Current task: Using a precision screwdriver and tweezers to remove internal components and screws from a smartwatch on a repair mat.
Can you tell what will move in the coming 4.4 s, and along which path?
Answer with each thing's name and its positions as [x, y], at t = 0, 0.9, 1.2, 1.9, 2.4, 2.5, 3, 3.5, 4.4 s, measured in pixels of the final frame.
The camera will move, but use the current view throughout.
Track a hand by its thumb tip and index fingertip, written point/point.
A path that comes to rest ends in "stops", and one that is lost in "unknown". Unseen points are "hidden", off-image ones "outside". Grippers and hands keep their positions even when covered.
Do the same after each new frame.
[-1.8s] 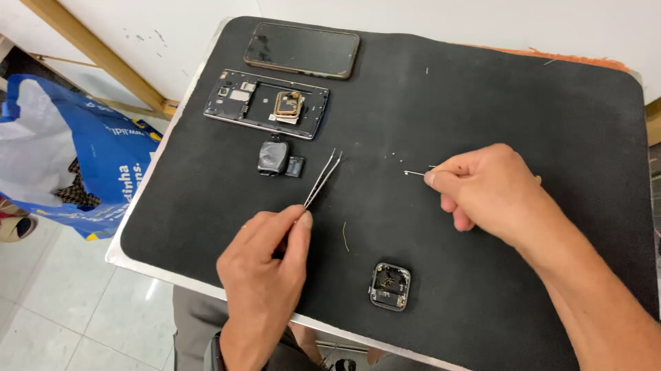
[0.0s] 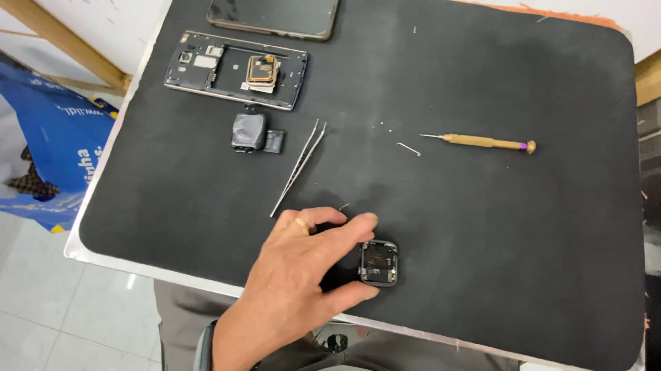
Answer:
gold precision screwdriver: [483, 142] [483, 142] [483, 142] [555, 194] [509, 245] [474, 250] [427, 234] [414, 237] hidden
left hand: [371, 288]/[372, 228] [378, 282]/[375, 215] [378, 292]/[380, 221] [377, 283]/[384, 235] [375, 285]/[383, 228] [377, 286]/[384, 229] [379, 287]/[376, 215] [379, 286]/[376, 216] [372, 289]/[370, 237]

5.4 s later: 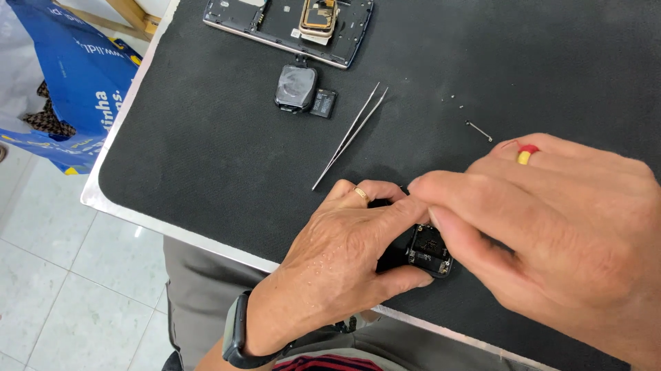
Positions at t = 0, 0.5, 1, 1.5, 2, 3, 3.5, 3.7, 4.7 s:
open smartwatch case: [432, 250] [434, 251] [433, 252] [432, 251] [432, 252] [434, 251] [435, 250] [436, 250] [447, 248]
left hand: [419, 279]/[430, 222] [422, 280]/[427, 221] [425, 278]/[438, 215] [422, 279]/[439, 205] [423, 279]/[418, 229] [427, 274]/[426, 239] [424, 279]/[431, 213] [423, 280]/[441, 207] [477, 266]/[442, 247]
right hand: [449, 173]/[431, 191] [438, 187]/[433, 187] [452, 196]/[423, 195] [466, 193]/[404, 194] [438, 185]/[443, 199] [511, 189]/[433, 178] [459, 198]/[438, 197] [450, 191]/[438, 185] [479, 211]/[438, 188]

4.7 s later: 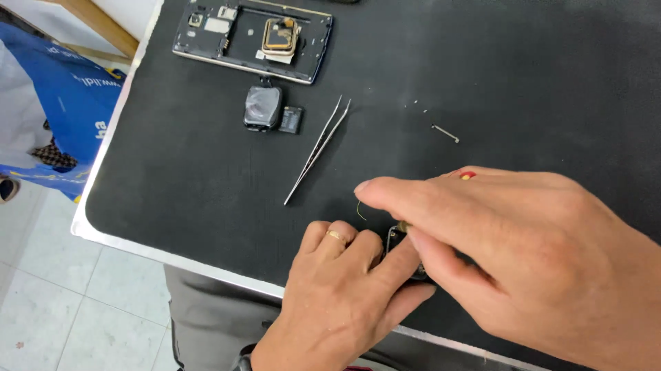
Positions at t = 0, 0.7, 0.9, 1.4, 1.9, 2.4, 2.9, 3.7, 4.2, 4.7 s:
gold precision screwdriver: [404, 226] hidden hidden hidden hidden hidden [432, 238] [420, 238] stops
left hand: [436, 270]/[405, 251] [418, 277]/[401, 266] [419, 278]/[400, 265] [418, 277]/[399, 265] [417, 281]/[398, 266] [415, 280]/[399, 267] [419, 278]/[401, 267] stops
right hand: [424, 216]/[377, 198] [426, 216]/[378, 216] [410, 206]/[385, 211] [412, 232]/[372, 229] [389, 225]/[377, 205] [394, 215]/[380, 196] [447, 247]/[439, 218] [438, 248]/[421, 216] stops

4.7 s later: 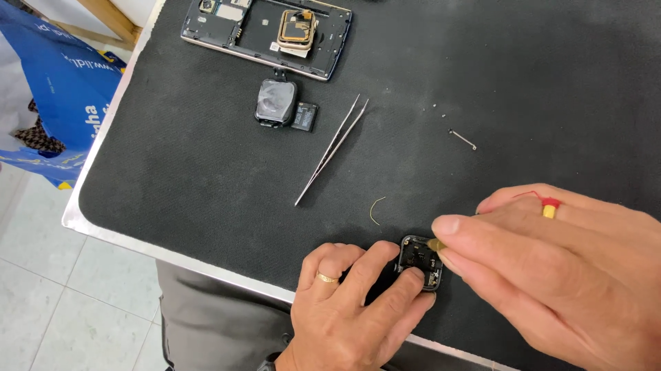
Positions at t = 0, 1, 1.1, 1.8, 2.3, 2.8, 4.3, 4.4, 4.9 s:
gold precision screwdriver: [436, 245] [434, 245] [432, 245] [433, 246] [433, 245] hidden hidden [449, 251] hidden
right hand: [455, 253]/[446, 221] [454, 255]/[446, 225] [454, 252]/[446, 228] [457, 256]/[450, 229] [454, 254]/[446, 225] [456, 254]/[440, 228] [463, 247]/[454, 227] [469, 260]/[465, 243] [474, 249]/[457, 232]

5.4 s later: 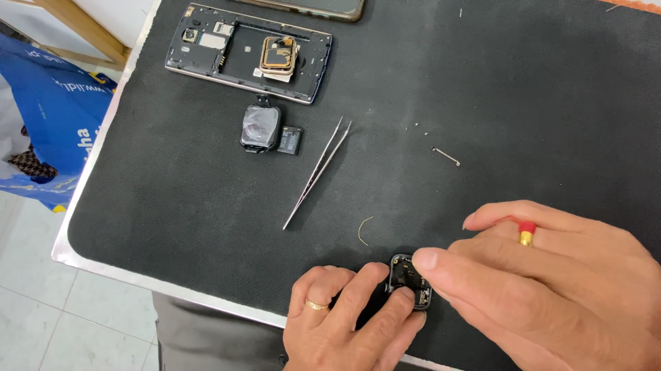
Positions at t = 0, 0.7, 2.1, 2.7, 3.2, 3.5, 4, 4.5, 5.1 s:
gold precision screwdriver: hidden hidden hidden hidden hidden [480, 261] [459, 270] [451, 267] [442, 265]
left hand: [422, 295]/[408, 291] [422, 296]/[407, 289] [418, 298]/[402, 287] [413, 286]/[386, 253] [418, 287]/[413, 262] [425, 288]/[420, 279] [424, 287]/[413, 280] [426, 287]/[400, 285] [423, 285]/[406, 277]
right hand: [453, 265]/[429, 253] [457, 303]/[413, 256] [464, 260]/[439, 229] [479, 262]/[461, 233] [458, 277]/[439, 246] [493, 258]/[484, 228] [475, 273]/[464, 235] [450, 263]/[437, 243] [461, 277]/[446, 236]

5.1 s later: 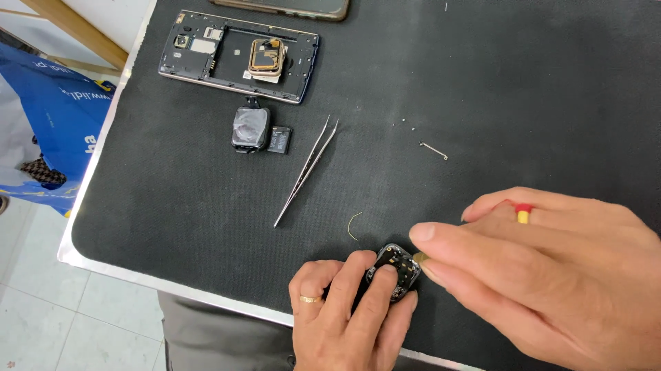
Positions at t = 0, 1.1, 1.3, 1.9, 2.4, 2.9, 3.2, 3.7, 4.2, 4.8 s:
gold precision screwdriver: [420, 258] [425, 271] [428, 271] hidden hidden hidden hidden hidden hidden hidden
right hand: [441, 269]/[422, 229] [447, 273]/[422, 243] [450, 276]/[425, 243] [451, 273]/[422, 245] [440, 264]/[417, 242] [448, 273]/[439, 267] [445, 264]/[450, 266] [483, 247]/[440, 266] [460, 234]/[434, 260] [456, 275]/[431, 250]

